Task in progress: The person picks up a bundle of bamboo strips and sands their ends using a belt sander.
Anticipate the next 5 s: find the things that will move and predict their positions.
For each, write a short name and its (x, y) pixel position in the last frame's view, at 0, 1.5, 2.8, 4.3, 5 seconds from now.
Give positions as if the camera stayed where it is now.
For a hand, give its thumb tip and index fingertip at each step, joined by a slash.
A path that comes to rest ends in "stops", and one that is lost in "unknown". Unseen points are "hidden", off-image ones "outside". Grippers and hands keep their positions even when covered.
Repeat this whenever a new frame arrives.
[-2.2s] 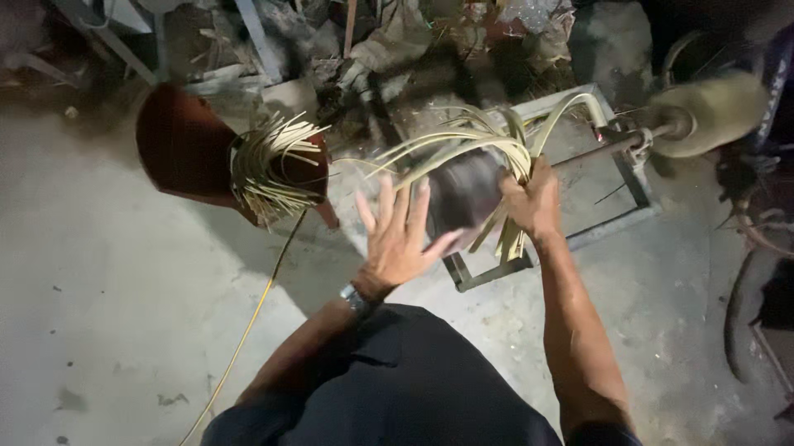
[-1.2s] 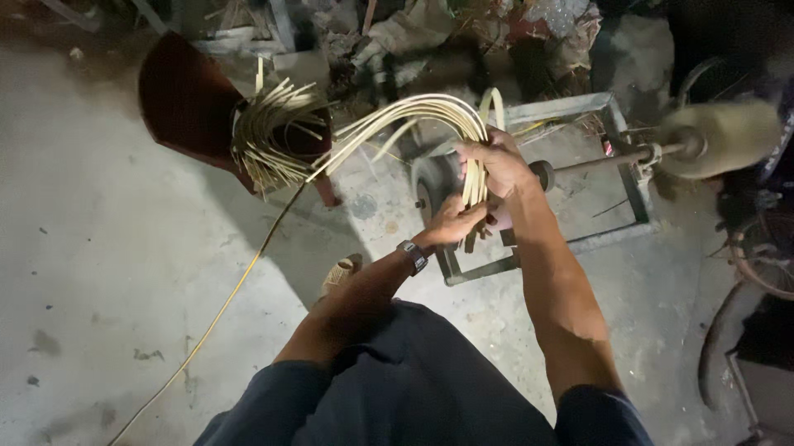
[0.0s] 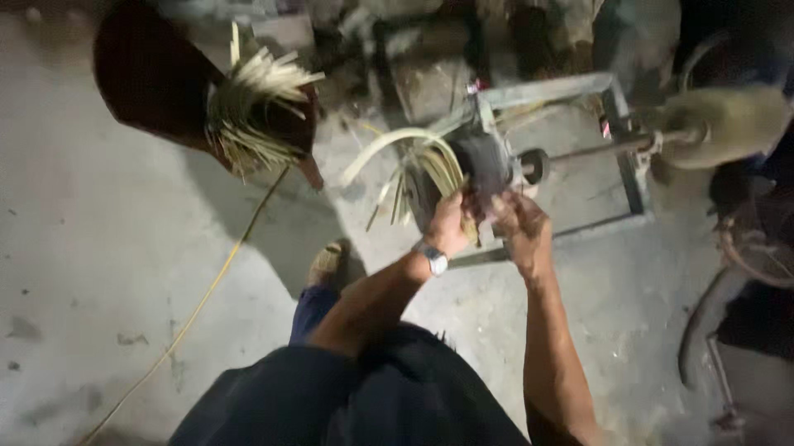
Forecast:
bundle of curved bamboo strips: (428, 151) (428, 148) (481, 156) (476, 212) (502, 256)
left hand: (463, 180)/(466, 193) (456, 170)/(456, 179) (443, 250)/(436, 252) (408, 279)/(405, 282) (419, 329)/(415, 324)
right hand: (500, 202)/(502, 194) (453, 162)/(456, 157) (447, 213)/(428, 216) (428, 253)/(415, 264) (447, 304)/(446, 300)

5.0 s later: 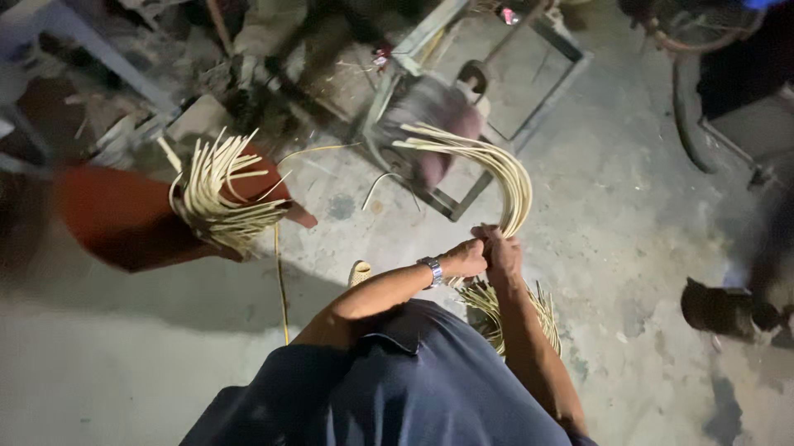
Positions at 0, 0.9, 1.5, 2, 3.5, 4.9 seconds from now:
bundle of curved bamboo strips: (502, 164) (573, 224) (483, 161) (419, 93) (464, 134) (415, 157)
left hand: (479, 264)/(473, 264) (550, 271)/(562, 249) (502, 181)/(505, 187) (466, 135)/(447, 138) (483, 221)/(473, 196) (413, 132)/(397, 75)
right hand: (487, 229)/(483, 227) (579, 206)/(577, 195) (533, 174)/(564, 121) (426, 188)/(422, 190) (473, 206)/(458, 187) (438, 234)/(426, 233)

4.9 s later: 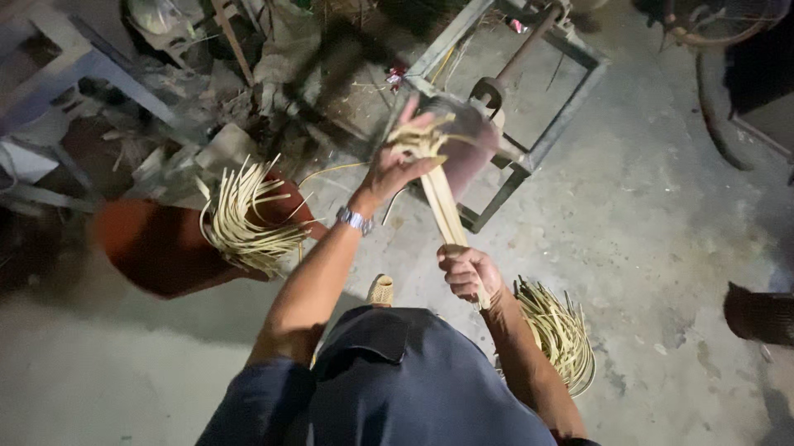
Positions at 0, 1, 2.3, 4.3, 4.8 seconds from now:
bundle of curved bamboo strips: (434, 180) (439, 122) (444, 288) hidden hidden
left hand: (431, 157)/(413, 100) (454, 184)/(440, 155) (436, 275)/(442, 271) (375, 245)/(375, 238) (386, 225)/(382, 219)
right hand: (460, 253)/(449, 253) (431, 214)/(436, 216) (461, 349)/(451, 337) unknown

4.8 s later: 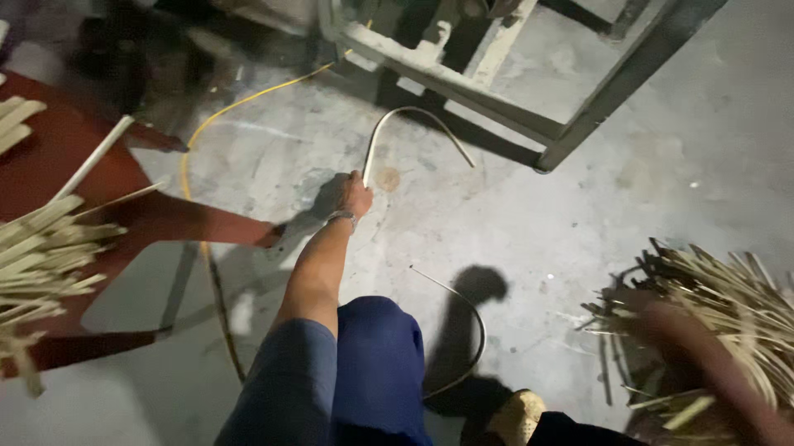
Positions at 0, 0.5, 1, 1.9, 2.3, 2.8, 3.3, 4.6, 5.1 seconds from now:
single curved bamboo strip: (402, 109) (375, 147) (422, 220) (460, 223) (488, 215) (460, 269) hidden hidden hidden
single curved bamboo strip: (480, 322) (470, 297) (418, 280) (461, 233) (488, 228) (465, 283) hidden hidden hidden
left hand: (367, 188)/(358, 177) (362, 231)/(365, 230) (376, 294)/(373, 285) unknown
right hand: (573, 308)/(592, 301) (480, 313)/(490, 316) (432, 209)/(421, 213) (481, 246)/(488, 248) (512, 239)/(512, 236) (485, 266)/(494, 284) outside unknown

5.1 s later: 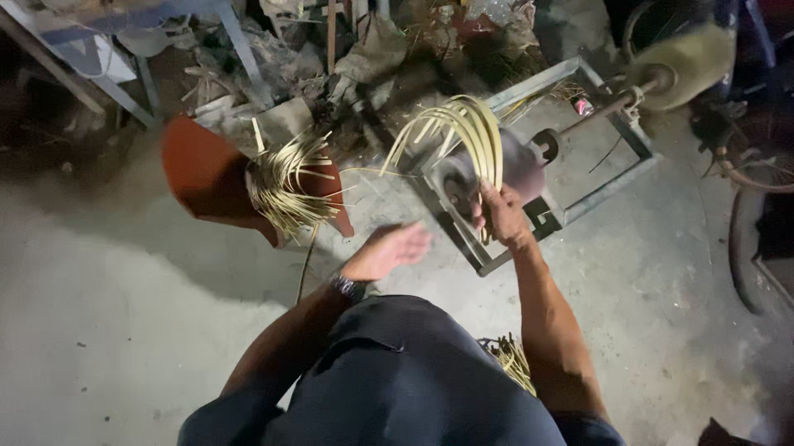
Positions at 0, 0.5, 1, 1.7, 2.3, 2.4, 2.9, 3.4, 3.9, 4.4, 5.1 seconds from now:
bundle of curved bamboo strips: (474, 118) (480, 164) (504, 155) (504, 160) (493, 167) (493, 165) (500, 163) (506, 160) (485, 122) (433, 160) (485, 158)
left hand: (415, 222)/(428, 231) (343, 294)/(352, 293) (367, 310)/(382, 310) (375, 315)/(384, 315) (378, 311)/(385, 311) (375, 309)/(382, 307) (365, 309)/(372, 308) (348, 302)/(355, 298) (346, 282)/(350, 277) (400, 283)/(373, 261) (480, 180)/(465, 171)
right hand: (483, 182)/(475, 197) (492, 203)/(497, 207) (513, 186)/(514, 202) (513, 194)/(513, 206) (496, 199)/(496, 215) (497, 198)/(496, 213) (505, 191)/(493, 203) (509, 187)/(496, 200) (514, 156)/(515, 163) (479, 194)/(472, 199) (541, 150)/(533, 111)

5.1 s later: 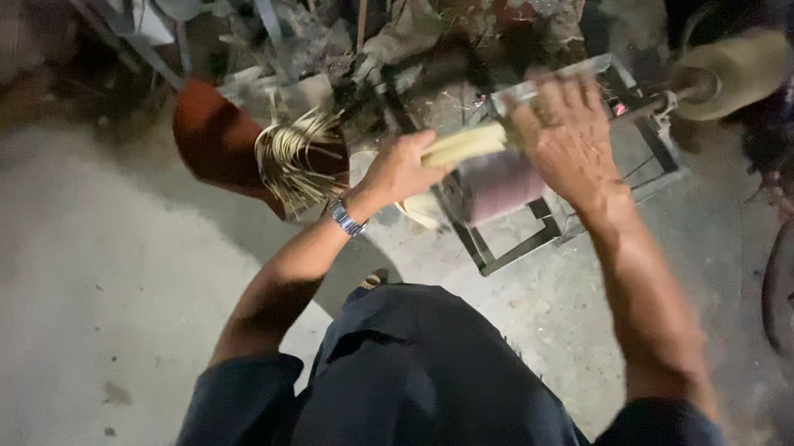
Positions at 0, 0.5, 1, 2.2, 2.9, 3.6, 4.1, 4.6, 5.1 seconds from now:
bundle of curved bamboo strips: (459, 146) (406, 165) (454, 141) (515, 150) (518, 144) (419, 209) (439, 189) (419, 154) (491, 148)
left hand: (451, 169)/(438, 158) (420, 121)/(415, 129) (438, 108)/(449, 121) (381, 239)/(390, 239) (374, 235)/(382, 232) (395, 234)/(384, 212) (432, 212)/(442, 189) (430, 119)/(435, 125) (428, 185)/(433, 183)
right hand: (518, 143)/(512, 100) (403, 218)/(410, 212) (449, 185)/(445, 179) (519, 175)/(506, 187) (515, 182)/(511, 187) (443, 224)/(448, 212) (451, 191)/(432, 176) (405, 210)/(411, 203) (488, 176)/(489, 190)

